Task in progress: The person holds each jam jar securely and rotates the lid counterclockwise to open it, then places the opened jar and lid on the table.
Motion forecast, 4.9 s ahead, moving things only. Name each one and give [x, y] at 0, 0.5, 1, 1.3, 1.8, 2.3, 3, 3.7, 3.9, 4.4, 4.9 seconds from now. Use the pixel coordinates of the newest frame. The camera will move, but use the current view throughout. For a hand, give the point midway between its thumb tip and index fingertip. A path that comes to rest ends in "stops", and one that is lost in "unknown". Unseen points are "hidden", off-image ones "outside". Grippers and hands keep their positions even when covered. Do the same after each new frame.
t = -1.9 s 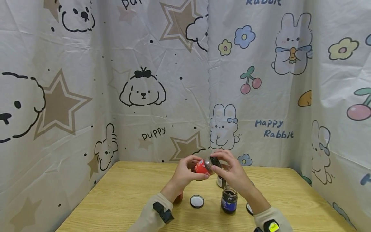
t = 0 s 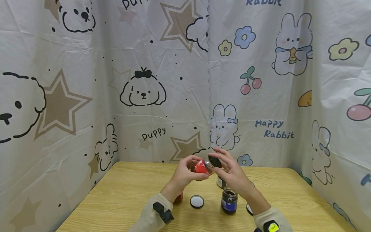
red-labeled glass jam jar: [203, 166] [203, 166] [203, 166] [203, 165] [203, 165] [204, 166] [203, 166] [201, 165] [200, 165] [198, 164] [194, 160]
black jar lid with white inside: [215, 162] [214, 162] [215, 162] [215, 160] [216, 156] [218, 154] [218, 155] [215, 160] [215, 160] [213, 160] [207, 156]
left hand: [205, 166] [205, 166] [205, 166] [204, 165] [203, 164] [204, 164] [204, 164] [202, 162] [201, 161] [198, 158] [195, 155]
right hand: [210, 159] [211, 161] [212, 161] [213, 159] [216, 156] [218, 153] [221, 153] [212, 156] [212, 157] [210, 156] [206, 151]

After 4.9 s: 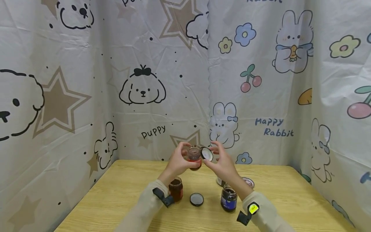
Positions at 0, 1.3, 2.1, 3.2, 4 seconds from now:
red-labeled glass jam jar: [194, 159] [184, 160] [180, 167] stops
black jar lid with white inside: [207, 154] [199, 157] [199, 168] [196, 176] [196, 176]
left hand: [195, 153] [186, 156] [182, 161] [181, 163] [180, 164]
right hand: [206, 150] [198, 155] [198, 164] [198, 174] [197, 178]

